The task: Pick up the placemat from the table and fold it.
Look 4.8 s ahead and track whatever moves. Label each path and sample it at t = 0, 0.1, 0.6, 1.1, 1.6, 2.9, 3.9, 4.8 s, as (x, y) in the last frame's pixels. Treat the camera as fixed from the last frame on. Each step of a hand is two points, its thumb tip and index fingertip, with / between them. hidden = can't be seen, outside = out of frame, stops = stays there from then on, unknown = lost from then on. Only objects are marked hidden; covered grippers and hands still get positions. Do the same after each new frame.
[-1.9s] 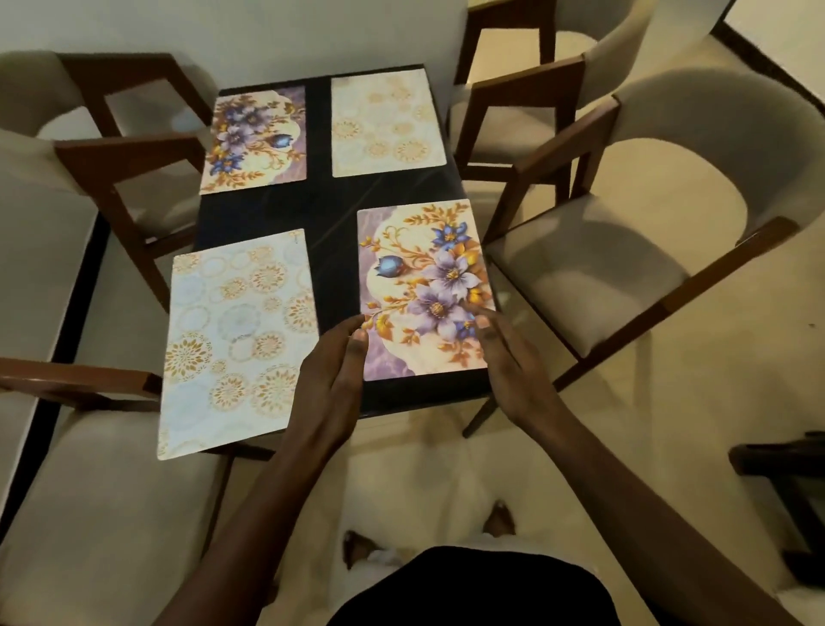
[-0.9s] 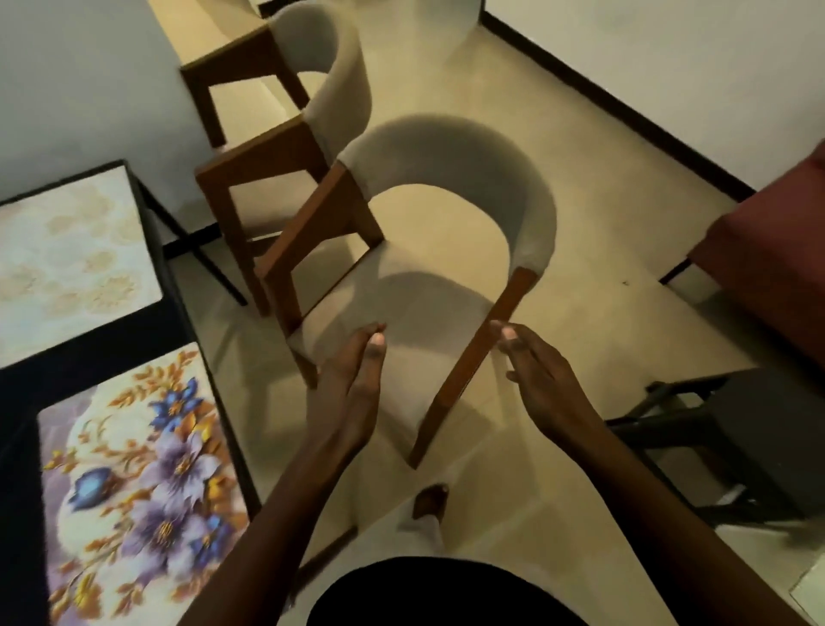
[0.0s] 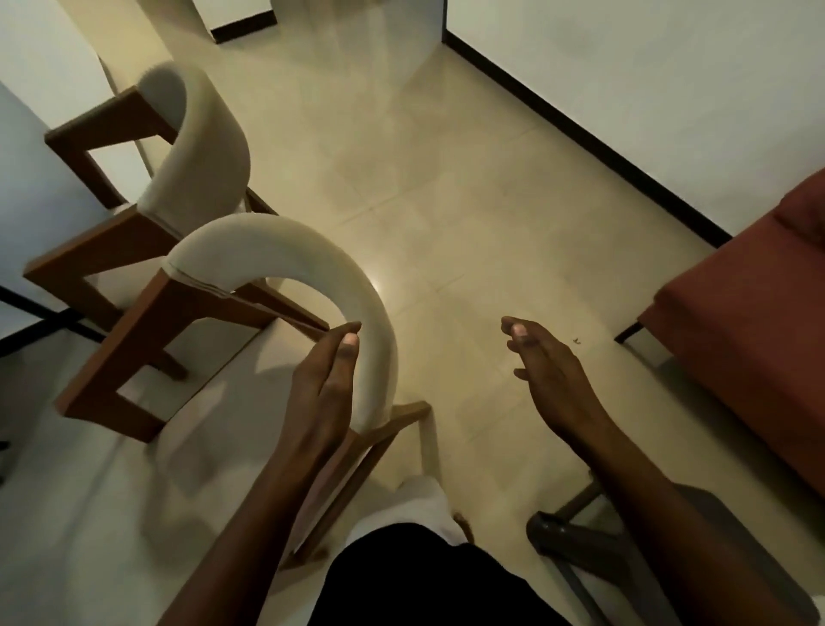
wooden armchair with beige upholstery: (239, 407) (239, 407) (239, 407) (239, 407) (239, 407) (298, 399) (295, 465) (289, 488)
left hand: (349, 335)/(371, 324) (356, 311)/(377, 298) (333, 196)/(341, 198) (295, 168)/(292, 172) (308, 276)/(298, 285) (333, 394)/(360, 424) (292, 561)/(303, 602) (253, 615)/outside
right hand: (524, 325)/(503, 316) (528, 293)/(505, 290) (472, 155)/(455, 168) (408, 98)/(394, 122) (316, 105)/(307, 133) (192, 279)/(166, 283) (206, 333)/(193, 327) (194, 357)/(190, 350)

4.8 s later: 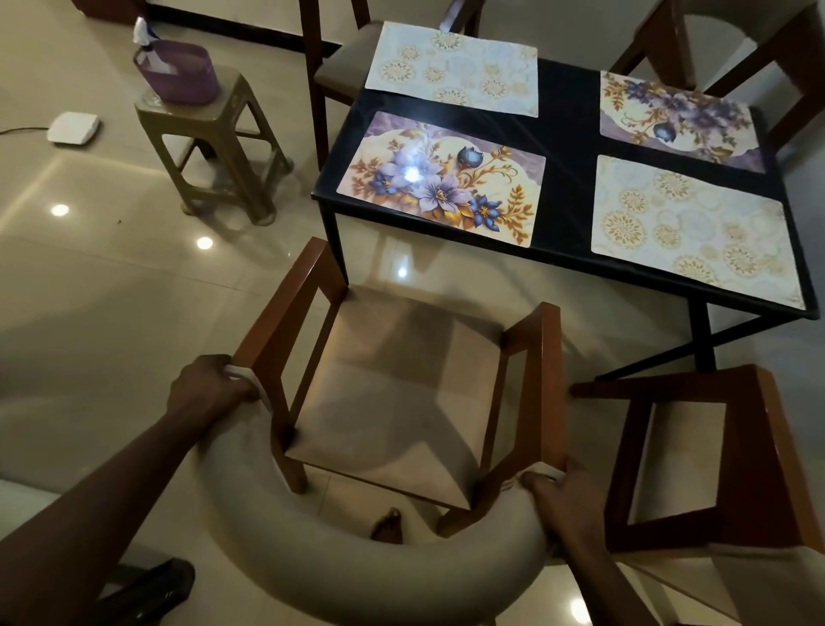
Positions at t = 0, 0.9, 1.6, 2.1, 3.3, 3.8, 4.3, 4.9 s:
wooden armchair with beige upholstery: (393, 419) (392, 412) (396, 407) (400, 386) stops
wooden armchair with beige upholstery: (715, 497) (715, 497) (715, 497) (715, 497) outside outside outside outside
left hand: (267, 388)/(239, 373) (263, 387)/(233, 374) (271, 494)/(247, 457) outside outside outside/(784, 541) (803, 547)/(760, 522) (750, 529)/(721, 503)
right hand: (528, 475)/(541, 473) (516, 470)/(539, 462) (497, 572)/(528, 518) outside outside outside outside outside

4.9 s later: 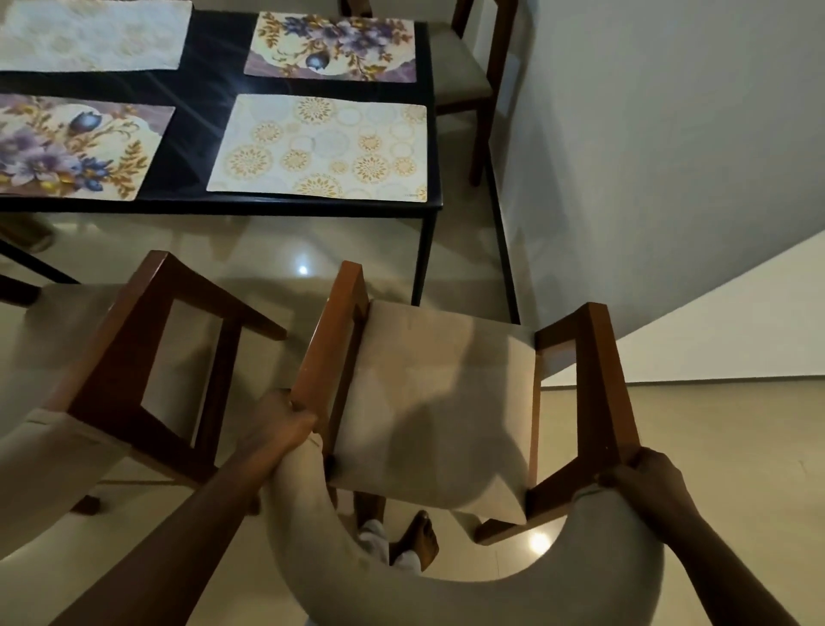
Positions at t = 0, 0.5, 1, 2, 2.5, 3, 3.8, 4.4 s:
wooden armchair with beige upholstery: (438, 426) (385, 412) (358, 403) (341, 407) (341, 406) (341, 404) (332, 401) (328, 412)
left hand: (319, 421)/(306, 403) (238, 423)/(222, 411) (190, 412)/(176, 400) (161, 412)/(146, 405) (161, 414)/(142, 406) (164, 404)/(142, 406) (132, 551)/(71, 515) outside
right hand: (599, 478)/(614, 468) (517, 421)/(531, 412) (474, 398)/(488, 393) (449, 398)/(469, 387) (447, 398)/(467, 388) (442, 401)/(470, 390) (447, 470)/(474, 427) outside

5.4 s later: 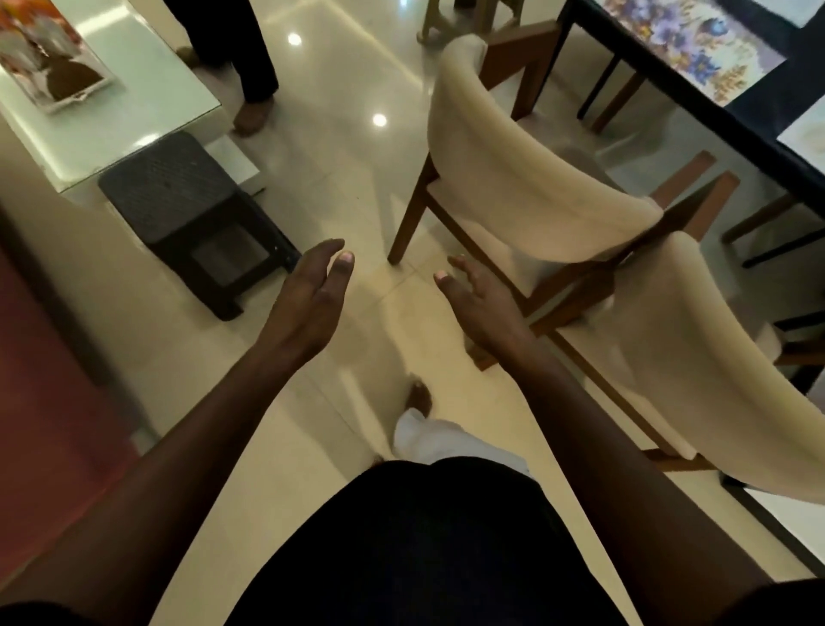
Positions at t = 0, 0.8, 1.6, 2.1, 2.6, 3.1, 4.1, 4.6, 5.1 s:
left hand: (346, 254)/(344, 238) outside outside outside outside outside outside outside outside
right hand: (441, 270)/(452, 253) (379, 11)/(391, 20) outside outside outside outside outside outside outside

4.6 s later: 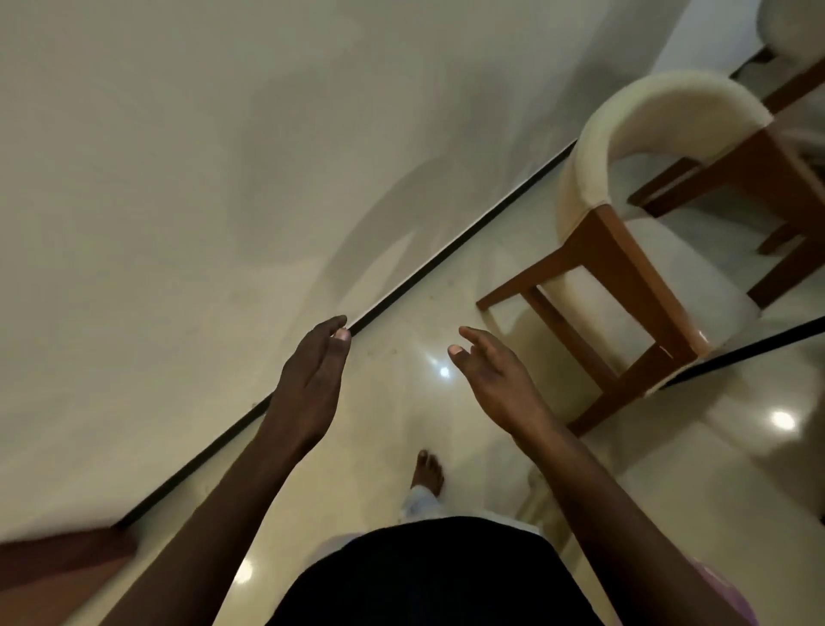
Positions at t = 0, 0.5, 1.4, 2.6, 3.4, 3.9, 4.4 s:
wooden armchair with beige upholstery: (657, 271) (657, 271) (657, 271) (636, 256) (635, 261) (655, 234) (681, 209)
left hand: (341, 328)/(346, 313) (437, 124)/(444, 127) (649, 10)/(649, 23) (739, 131)/(775, 133) (745, 147)/(758, 147) (754, 122)/(765, 122) (767, 92)/(772, 92)
right hand: (454, 343)/(460, 320) (519, 177)/(528, 176) (630, 125)/(635, 141) (615, 197)/(625, 233) (611, 217)/(604, 241) (642, 191)/(641, 212) (693, 174)/(694, 191)

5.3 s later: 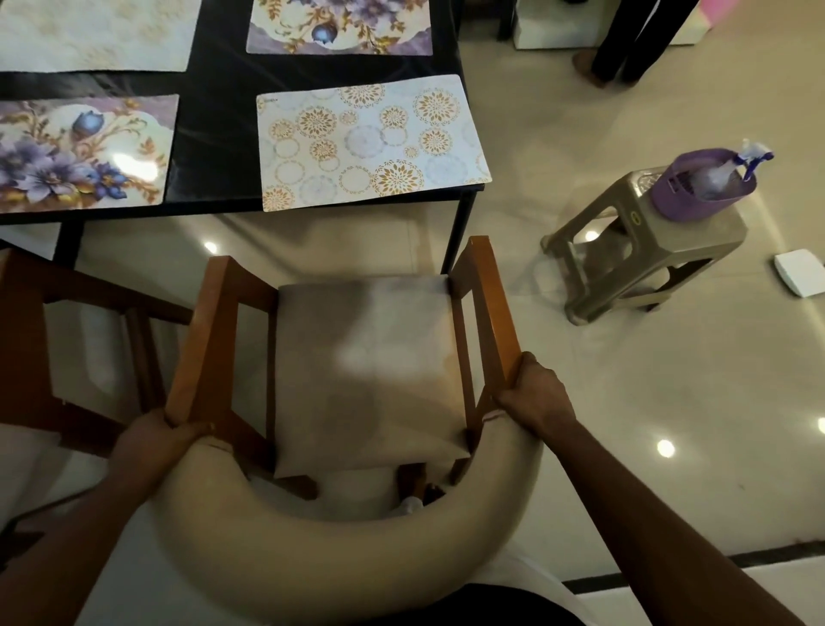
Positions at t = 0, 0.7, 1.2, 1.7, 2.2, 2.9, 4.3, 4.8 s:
wooden armchair with beige upholstery: (58, 361) (58, 361) (58, 361) (58, 361) (58, 361) (58, 361) outside (29, 435)
left hand: (214, 425)/(190, 430) (204, 447)/(167, 445) (198, 458)/(159, 447) (165, 517)/(148, 465) outside outside outside outside
right hand: (489, 389)/(515, 368) (495, 411)/(514, 390) (494, 437)/(534, 403) (257, 512)/(298, 458) (38, 528)/(67, 459) outside outside (20, 432)/(32, 418)

